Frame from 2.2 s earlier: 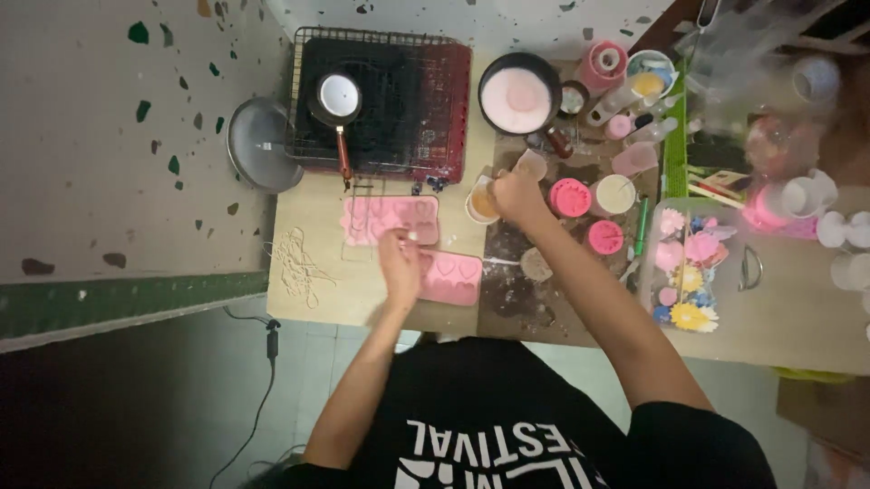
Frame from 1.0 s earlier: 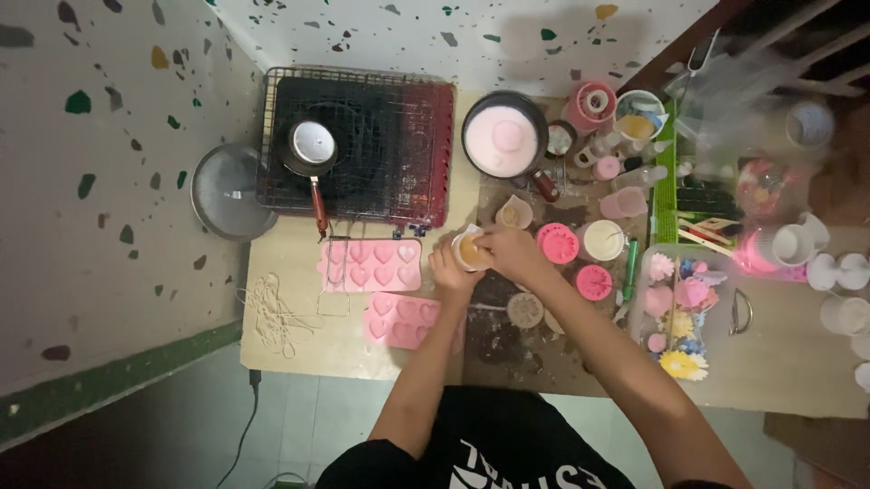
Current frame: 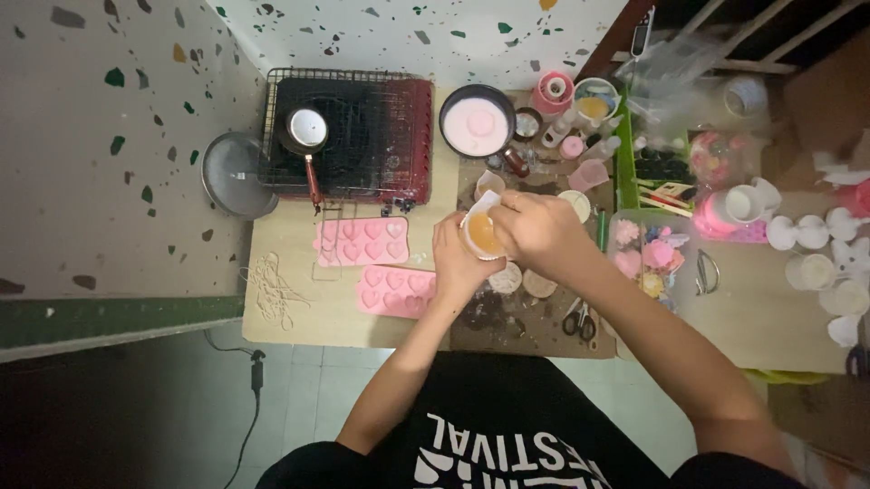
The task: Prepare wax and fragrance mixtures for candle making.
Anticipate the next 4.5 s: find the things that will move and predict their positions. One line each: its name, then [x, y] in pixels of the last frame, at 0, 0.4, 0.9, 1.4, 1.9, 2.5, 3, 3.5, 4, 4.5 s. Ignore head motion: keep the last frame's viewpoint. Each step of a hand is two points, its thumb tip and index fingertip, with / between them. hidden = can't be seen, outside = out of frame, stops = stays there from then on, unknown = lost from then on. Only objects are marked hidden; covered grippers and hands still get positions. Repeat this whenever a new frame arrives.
thin metal stirring spoon: [489, 225] hidden hidden hidden [503, 222] [499, 221] [490, 226] [501, 228] [513, 230] [504, 233]
left hand: [502, 257]/[464, 215] [515, 261]/[476, 215] [522, 262]/[481, 213] [522, 263]/[477, 213] [519, 256]/[469, 207] [515, 253]/[468, 203] [520, 250]/[467, 203] [515, 243]/[468, 204] [517, 260]/[469, 205] [515, 259]/[464, 207]
right hand: [497, 231]/[501, 223] [507, 251]/[500, 241] [514, 248]/[506, 238] [511, 256]/[514, 251] [502, 257]/[505, 251] [510, 239]/[509, 230] [499, 255]/[494, 244] [501, 267]/[501, 260] [518, 260]/[513, 245] [515, 255]/[513, 242]

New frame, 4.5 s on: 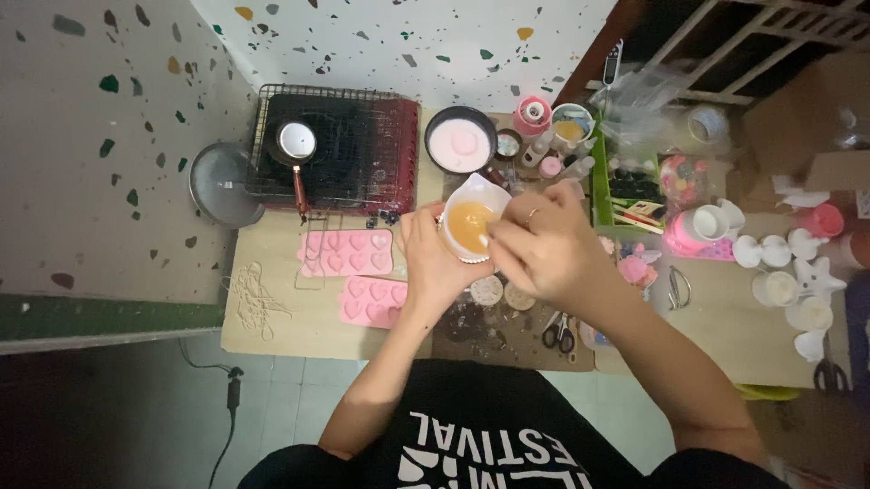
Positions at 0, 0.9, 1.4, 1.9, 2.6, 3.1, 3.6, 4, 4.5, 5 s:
translucent spouted cup of yellow wax: [473, 220] [470, 222] [472, 223] [475, 226] [495, 253] [597, 427] [630, 410] [498, 209] [483, 203] [489, 208]
thin metal stirring spoon: [483, 225] [480, 225] [482, 225] [484, 229] [514, 254] [513, 244] [512, 234] [512, 227] hidden hidden
left hand: [496, 257]/[446, 207] [491, 260]/[445, 209] [491, 263]/[444, 209] [490, 264]/[446, 210] [500, 305]/[456, 228] [538, 429]/[534, 366] [545, 378]/[526, 312] [514, 260]/[468, 189] [502, 248]/[456, 190] [504, 248]/[460, 191]
right hand: [494, 247]/[491, 234] [487, 237]/[484, 229] [488, 235]/[487, 230] [492, 235]/[488, 228] [580, 287]/[575, 264] unknown

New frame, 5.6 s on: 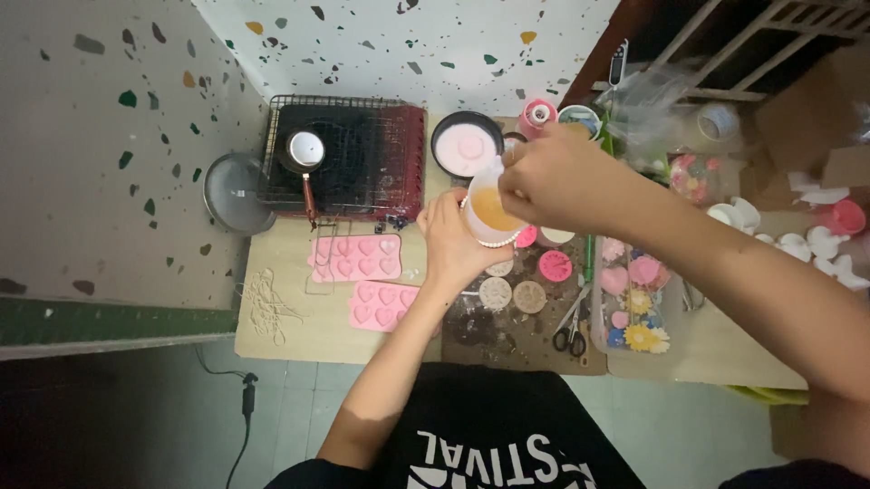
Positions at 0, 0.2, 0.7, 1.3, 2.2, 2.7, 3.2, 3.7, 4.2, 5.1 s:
right hand: [509, 201]/[521, 199] [510, 204]/[521, 202] [512, 210]/[527, 209] [509, 217]/[529, 214] [511, 219]/[531, 219] [500, 222]/[509, 220] [497, 225]/[507, 223] [496, 217]/[510, 213] [502, 208]/[513, 208] [504, 214]/[511, 216]

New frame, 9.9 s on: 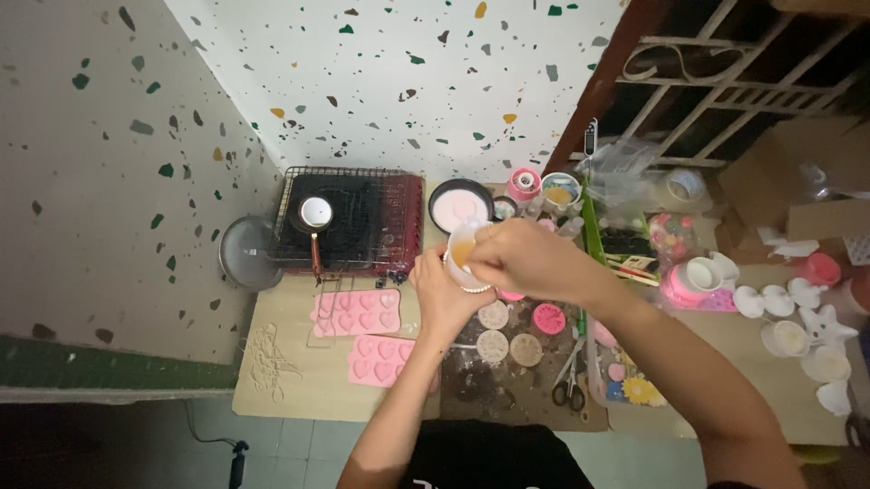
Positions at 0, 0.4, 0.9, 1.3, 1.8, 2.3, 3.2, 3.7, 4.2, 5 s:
translucent spouted cup of yellow wax: [469, 257] [468, 258] [470, 260] [471, 263] [475, 273] [476, 278] [476, 280] [451, 278] [440, 297] [446, 303]
thin metal stirring spoon: hidden hidden [480, 255] [475, 265] [491, 276] [484, 283] [482, 281] [462, 270] [446, 289] [454, 302]
left hand: [493, 288]/[449, 247] [492, 290]/[447, 250] [492, 289]/[448, 250] [489, 293]/[447, 252] [492, 287]/[443, 250] [494, 292]/[445, 256] [497, 302]/[451, 262] [473, 299]/[437, 271] [469, 301]/[437, 289] [458, 318]/[431, 305]
right hand: [475, 267]/[481, 264] [482, 265]/[491, 266] [484, 263]/[492, 265] [489, 268]/[492, 266] [527, 292]/[514, 273] [500, 293]/[489, 279] [492, 284]/[490, 274] [541, 270]/[542, 243] [657, 286]/[658, 286] [572, 182]/[573, 176]

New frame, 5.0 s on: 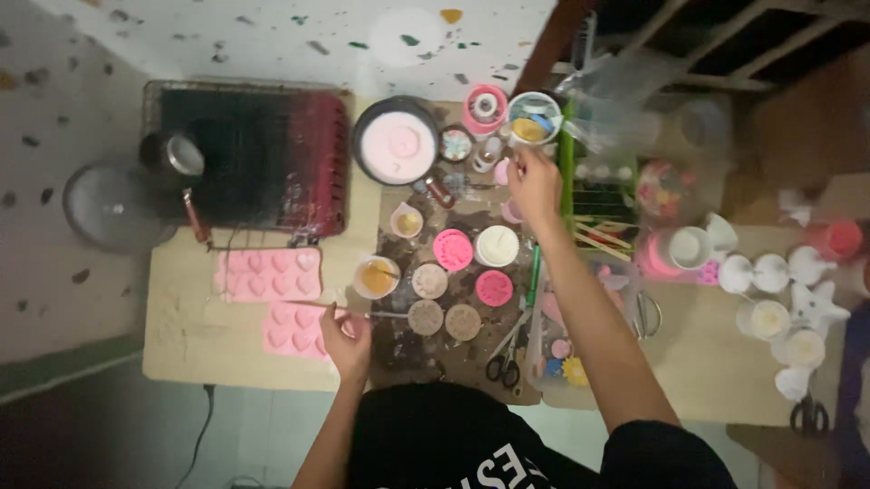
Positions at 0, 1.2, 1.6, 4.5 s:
clear fragrance bottle with white label: [487, 153] [454, 353] [425, 321] [346, 252]
left hand: [367, 320]/[335, 305] [426, 403]/[419, 363] [381, 381]/[383, 344] [304, 316]/[290, 284]
right hand: [516, 161]/[519, 153] [455, 391]/[449, 351] [427, 374]/[423, 350] unknown

